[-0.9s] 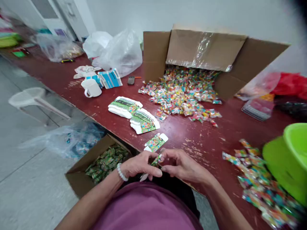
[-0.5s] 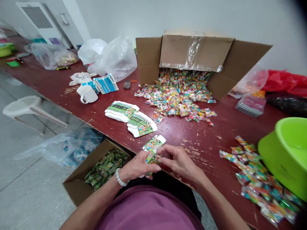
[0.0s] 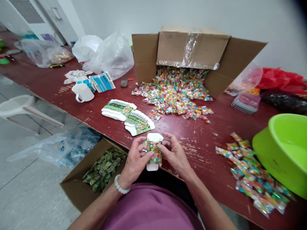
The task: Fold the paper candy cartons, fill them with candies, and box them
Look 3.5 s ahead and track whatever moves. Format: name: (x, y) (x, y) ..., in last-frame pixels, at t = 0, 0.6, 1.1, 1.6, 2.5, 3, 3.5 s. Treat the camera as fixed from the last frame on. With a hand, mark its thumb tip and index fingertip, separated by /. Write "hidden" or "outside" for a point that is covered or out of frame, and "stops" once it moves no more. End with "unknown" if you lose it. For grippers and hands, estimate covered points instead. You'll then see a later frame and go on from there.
green printed candy carton: (154, 153) (152, 160) (150, 160) (150, 160) (135, 183) (135, 160) (144, 164)
small wrapped candy: (155, 116) (155, 116) (155, 116) (155, 116) (157, 117) (157, 128) hidden
left hand: (154, 152)/(148, 139) (153, 150)/(151, 149) (149, 143)/(158, 148) (149, 144)/(159, 156) (136, 182)/(136, 174) (139, 158)/(141, 152) (149, 158)/(151, 148)
right hand: (158, 145)/(160, 137) (157, 148)/(157, 141) (154, 149)/(156, 151) (154, 148)/(156, 150) (158, 118)/(157, 116) (158, 127)/(159, 125) (151, 153)/(146, 155)

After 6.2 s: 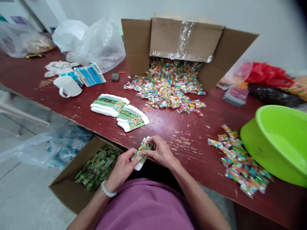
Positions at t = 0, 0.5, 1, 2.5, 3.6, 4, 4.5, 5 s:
green printed candy carton: (142, 153) (140, 165) (141, 157) (141, 160) (135, 172) (120, 177) (140, 158) (140, 158)
small orange wrapped candy: (146, 107) (146, 107) (146, 107) (146, 107) (145, 109) (152, 118) (145, 146) (144, 150)
left hand: (142, 157)/(141, 161) (148, 175)/(149, 166) (152, 162)/(151, 161) (139, 142)/(147, 145) (136, 163)/(135, 163) (122, 183)/(126, 176) (144, 159)/(146, 151) (145, 162)/(148, 151)
right hand: (143, 152)/(147, 144) (144, 162)/(145, 161) (147, 155)/(148, 144) (146, 146)/(147, 150) (147, 110)/(143, 105) (153, 121)/(155, 118) (148, 146)/(147, 148) (149, 152)/(142, 148)

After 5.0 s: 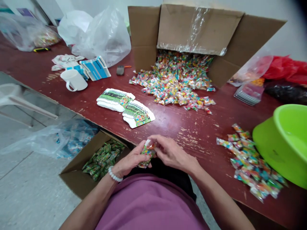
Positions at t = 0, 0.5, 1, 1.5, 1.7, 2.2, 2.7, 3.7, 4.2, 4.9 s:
green printed candy carton: hidden hidden hidden hidden hidden hidden hidden (139, 119) (145, 152) (142, 152)
green printed candy carton: hidden hidden hidden hidden hidden hidden hidden (138, 120) (146, 155) (153, 159)
left hand: (152, 158)/(154, 147) (152, 155)/(155, 148) (151, 145)/(155, 150) (147, 141)/(155, 146) (142, 136)/(156, 148) (146, 139)/(157, 147) (142, 134)/(150, 138) (125, 135)/(121, 127) (146, 161)/(157, 151) (143, 138)/(158, 152)
right hand: (155, 149)/(148, 144) (155, 144)/(153, 149) (149, 147)/(149, 136) (148, 145)/(147, 144) (149, 147)/(147, 149) (148, 144)/(149, 147) (145, 162)/(144, 138) (149, 118)/(152, 119) (151, 136)/(152, 137) (168, 149)/(168, 151)

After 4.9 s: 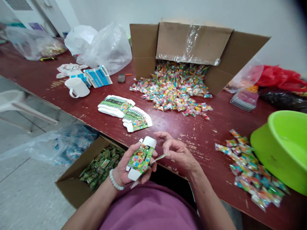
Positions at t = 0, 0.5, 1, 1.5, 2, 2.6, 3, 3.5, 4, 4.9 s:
green printed candy carton: (141, 158) (134, 157) (142, 164) (141, 164) (143, 161) (148, 152) (150, 155) (150, 160) (147, 159) (147, 162)
green printed candy carton: (151, 164) (167, 150) (168, 144) stops
left hand: (142, 144)/(157, 158) (128, 148)/(146, 150) (142, 154)/(148, 168) (149, 155)/(154, 166) (153, 166)/(150, 165) (151, 151)/(142, 137) (149, 151)/(148, 143) (151, 153)/(146, 141) (146, 143)/(154, 142) (151, 155)/(149, 151)
right hand: (166, 154)/(166, 156) (166, 135)/(168, 126) (145, 157)/(144, 149) (151, 155)/(153, 159) (150, 154)/(153, 154) (154, 145)/(156, 135) (157, 144)/(154, 145) (155, 146)/(154, 147) (152, 148)/(153, 150) (186, 118)/(186, 114)

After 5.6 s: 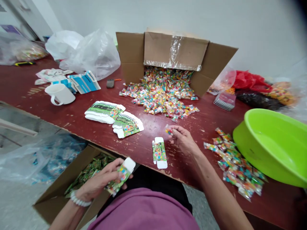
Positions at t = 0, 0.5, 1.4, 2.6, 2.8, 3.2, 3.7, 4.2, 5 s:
green printed candy carton: (120, 177) (139, 175) (137, 172) (137, 173) (134, 173) (131, 167) hidden hidden hidden
green printed candy carton: (160, 152) (160, 152) (160, 152) (160, 152) (160, 152) (160, 152) (157, 154) (146, 162) (124, 186)
small wrapped candy: (169, 131) (142, 163) hidden hidden hidden hidden hidden hidden hidden
left hand: (127, 174)/(129, 170) (145, 168)/(147, 164) (139, 155)/(144, 154) (134, 150)/(148, 151) (139, 155)/(147, 149) (132, 149)/(137, 148) (101, 161)/(97, 155) (153, 166)/(155, 163) (144, 185)/(149, 184)
right hand: (172, 128)/(170, 129) (145, 160)/(146, 161) (140, 163)/(140, 154) (140, 159)/(144, 163) (137, 169)/(138, 166) (131, 179)/(129, 155) (159, 175)/(156, 146) (143, 186)/(145, 153) (146, 170)/(151, 171)

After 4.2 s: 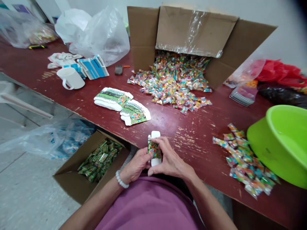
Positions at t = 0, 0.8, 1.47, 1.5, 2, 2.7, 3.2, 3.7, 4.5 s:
green printed candy carton: (155, 148) (136, 167) (140, 161) (141, 161) (140, 153) (146, 154) (146, 159) (147, 157) (148, 156)
left hand: (158, 154)/(161, 152) (149, 171)/(154, 170) (150, 177)/(153, 165) (150, 178)/(153, 166) (154, 158)/(153, 158) (150, 151)/(146, 140) (149, 149)/(143, 140) (145, 139)/(157, 145) (150, 148)/(150, 145)
right hand: (147, 171)/(151, 141) (151, 157)/(156, 159) (154, 172)/(148, 166) (154, 173)/(147, 166) (154, 151)/(155, 141) (155, 145)/(152, 143) (153, 145)/(154, 146) (150, 146)/(149, 146) (177, 116)/(177, 109)

